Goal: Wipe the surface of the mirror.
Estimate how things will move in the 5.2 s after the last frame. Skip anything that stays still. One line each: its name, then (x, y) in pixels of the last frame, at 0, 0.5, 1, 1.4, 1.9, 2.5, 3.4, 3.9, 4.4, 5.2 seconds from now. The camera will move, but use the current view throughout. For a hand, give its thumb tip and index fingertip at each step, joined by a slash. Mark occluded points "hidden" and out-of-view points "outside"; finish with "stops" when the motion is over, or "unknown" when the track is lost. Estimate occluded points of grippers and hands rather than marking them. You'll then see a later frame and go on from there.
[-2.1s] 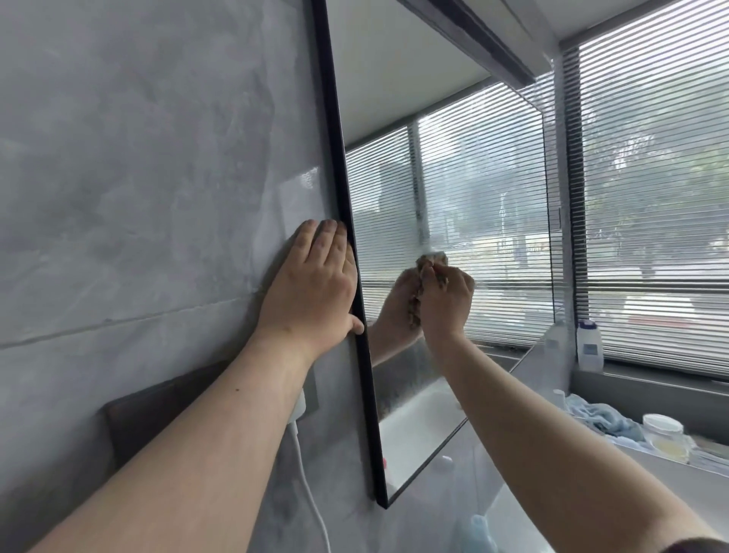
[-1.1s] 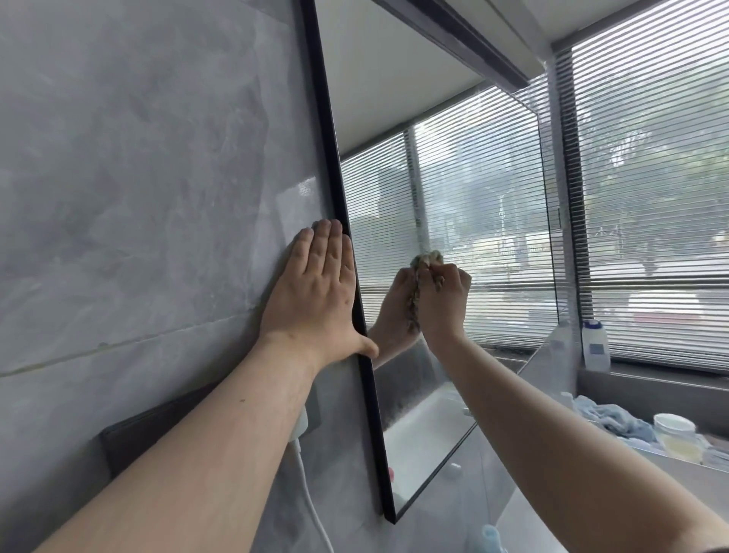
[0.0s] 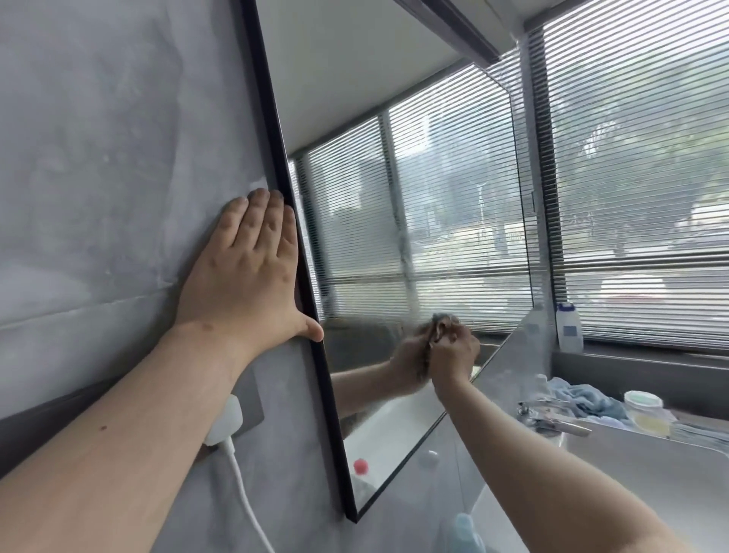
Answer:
checkered cleaning cloth: (441, 331) (430, 278) (459, 376) (418, 417) (431, 378) (361, 345) (322, 285) (339, 346) (327, 303) (360, 446)
left hand: (341, 322)/(286, 189) (338, 322)/(283, 197) (337, 321)/(281, 197) (336, 320)/(284, 198) (336, 322)/(282, 201) (332, 323)/(279, 207) (325, 322)/(279, 203) (325, 322)/(278, 208) (327, 318)/(284, 209) (331, 310)/(285, 201)
right hand: (448, 336)/(443, 330) (434, 285)/(428, 269) (463, 381)/(457, 367) (430, 405)/(422, 411) (444, 375)/(438, 370) (376, 339)/(376, 325) (331, 270)/(322, 254) (349, 336)/(335, 317) (340, 305)/(339, 259) (363, 446)/(356, 417)

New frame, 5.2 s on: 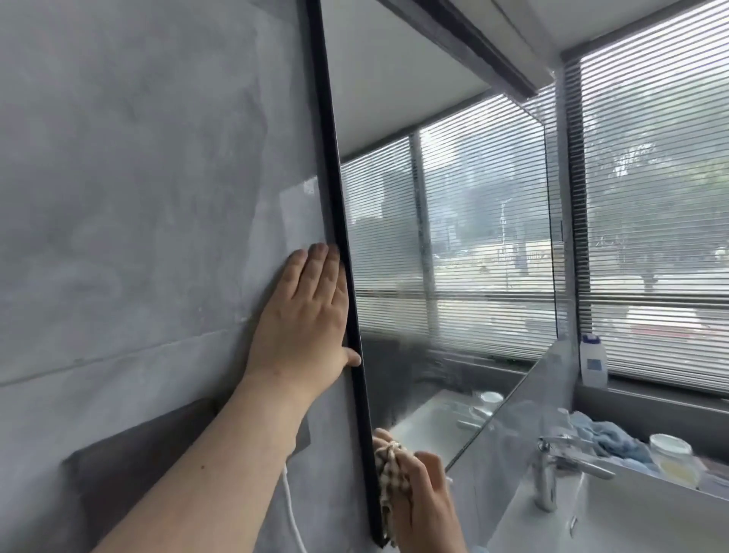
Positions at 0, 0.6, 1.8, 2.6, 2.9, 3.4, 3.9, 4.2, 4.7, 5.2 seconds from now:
checkered cleaning cloth: (391, 473) (367, 288) (363, 118) (355, 13) (363, 47) (403, 307) (371, 176) (373, 46) (384, 50) (392, 83)
left hand: (374, 345)/(341, 245) (357, 376)/(327, 270) (348, 238)/(298, 124) (352, 199)/(321, 65) (353, 199)/(318, 69) (354, 201)/(319, 75) (351, 198)/(319, 79) (352, 197)/(320, 78) (353, 198)/(317, 79) (354, 200)/(317, 83)
right hand: (393, 473)/(388, 445) (371, 306)/(367, 266) (343, 137)/(335, 88) (339, 33)/outside (355, 63)/(348, 15) (398, 337)/(389, 296) (388, 179)/(375, 159) (378, 34)/(381, 43) (402, 45)/(401, 22) (411, 93)/(399, 87)

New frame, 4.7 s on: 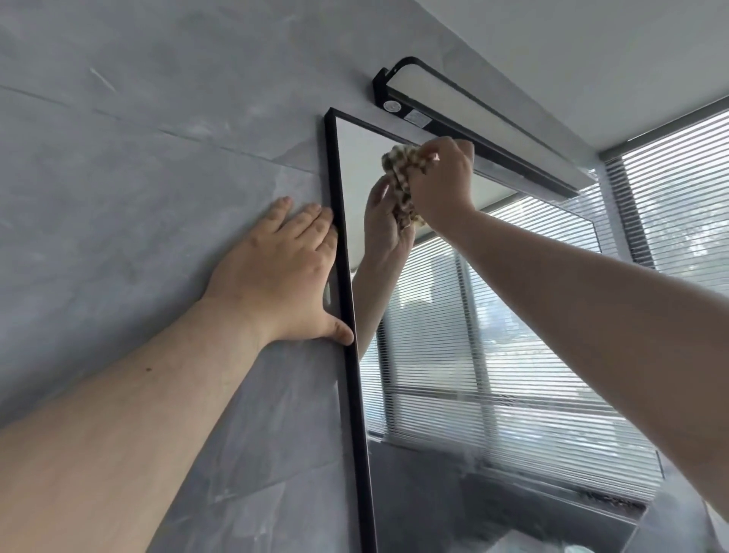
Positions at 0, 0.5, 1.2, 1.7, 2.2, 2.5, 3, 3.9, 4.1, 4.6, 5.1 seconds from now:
checkered cleaning cloth: (404, 178) (414, 205) (469, 508) (485, 391) (478, 358) (403, 275) (521, 393) (493, 319) (530, 397) (444, 394) outside
left hand: (363, 333)/(333, 213) (365, 336)/(332, 216) (364, 337)/(332, 218) (367, 337)/(332, 220) (366, 336)/(334, 218) (366, 338)/(332, 222) (369, 336)/(333, 221) (365, 335)/(312, 239) (365, 334)/(315, 238) (369, 368)/(331, 260) (376, 417)/(339, 275)
right hand: (422, 172)/(420, 154) (434, 213)/(421, 209) (467, 543)/(468, 497) (485, 399)/(505, 373) (475, 352)/(502, 337) (413, 238)/(426, 246) (523, 385)/(512, 396) (499, 308)/(517, 296) (540, 388)/(528, 400) (441, 402)/(469, 361) (515, 546)/(536, 546)

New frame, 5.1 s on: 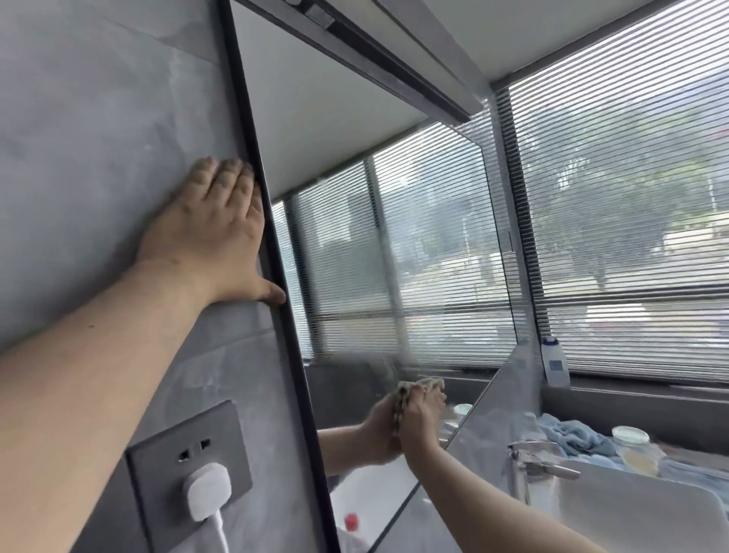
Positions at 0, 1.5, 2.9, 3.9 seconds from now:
checkered cleaning cloth: (411, 396) (393, 332) (392, 457) (368, 484)
right hand: (413, 388)/(428, 388) (394, 326)/(413, 312) (395, 426)/(423, 411) (368, 476)/(402, 444)

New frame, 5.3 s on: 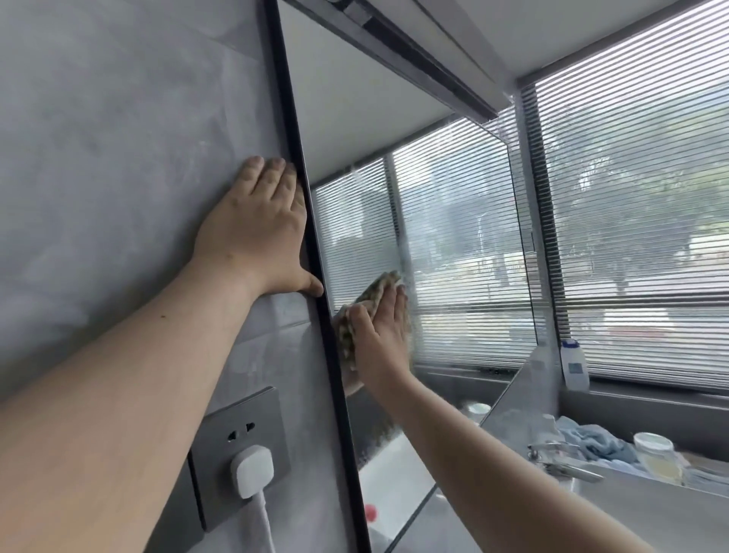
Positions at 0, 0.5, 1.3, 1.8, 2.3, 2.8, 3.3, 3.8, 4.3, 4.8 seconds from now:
checkered cleaning cloth: (364, 308) (425, 348) (413, 284) (359, 223) (335, 263) (336, 249) (304, 42) (352, 282) (304, 60) (355, 222)
left hand: (334, 289)/(297, 171) (335, 284)/(298, 170) (334, 281)/(298, 168) (337, 277)/(300, 163) (339, 275)/(307, 162) (326, 226)/(283, 107) (323, 229)/(282, 112) (321, 227)/(290, 122) (320, 228)/(290, 116) (318, 211)/(285, 98)
right hand: (359, 304)/(393, 277) (434, 335)/(430, 352) (405, 285)/(432, 266) (356, 236)/(371, 185) (343, 331)/(336, 266) (335, 280)/(332, 234) (293, 55)/(308, 19) (360, 309)/(351, 261) (296, 82)/(304, 36) (355, 246)/(358, 202)

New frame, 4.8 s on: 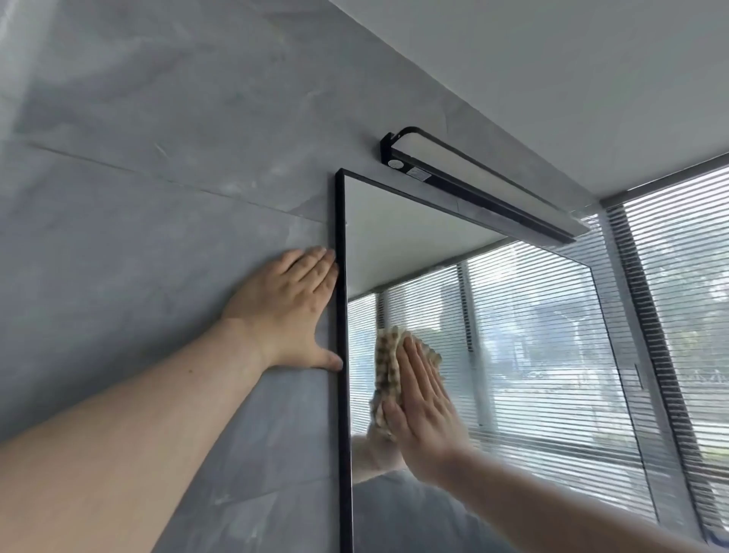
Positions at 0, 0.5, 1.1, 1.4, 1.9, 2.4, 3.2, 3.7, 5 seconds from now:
checkered cleaning cloth: (393, 365) (451, 258) (367, 334) (383, 263) (362, 229) (371, 323) (484, 293) (395, 266) (402, 460)
left hand: (353, 355)/(338, 251) (356, 356)/(344, 250) (353, 349)/(338, 264) (353, 332)/(347, 234) (354, 334)/(328, 233) (355, 337)/(338, 225) (356, 338)/(341, 227) (356, 337)/(339, 228) (345, 414)/(321, 306)
right hand: (389, 393)/(399, 343) (451, 255)/(466, 244) (362, 368)/(368, 314) (383, 279)/(396, 243) (352, 245)/(365, 210) (367, 343)/(380, 296) (494, 277)/(500, 274) (391, 279)/(406, 238) (393, 495)/(413, 436)

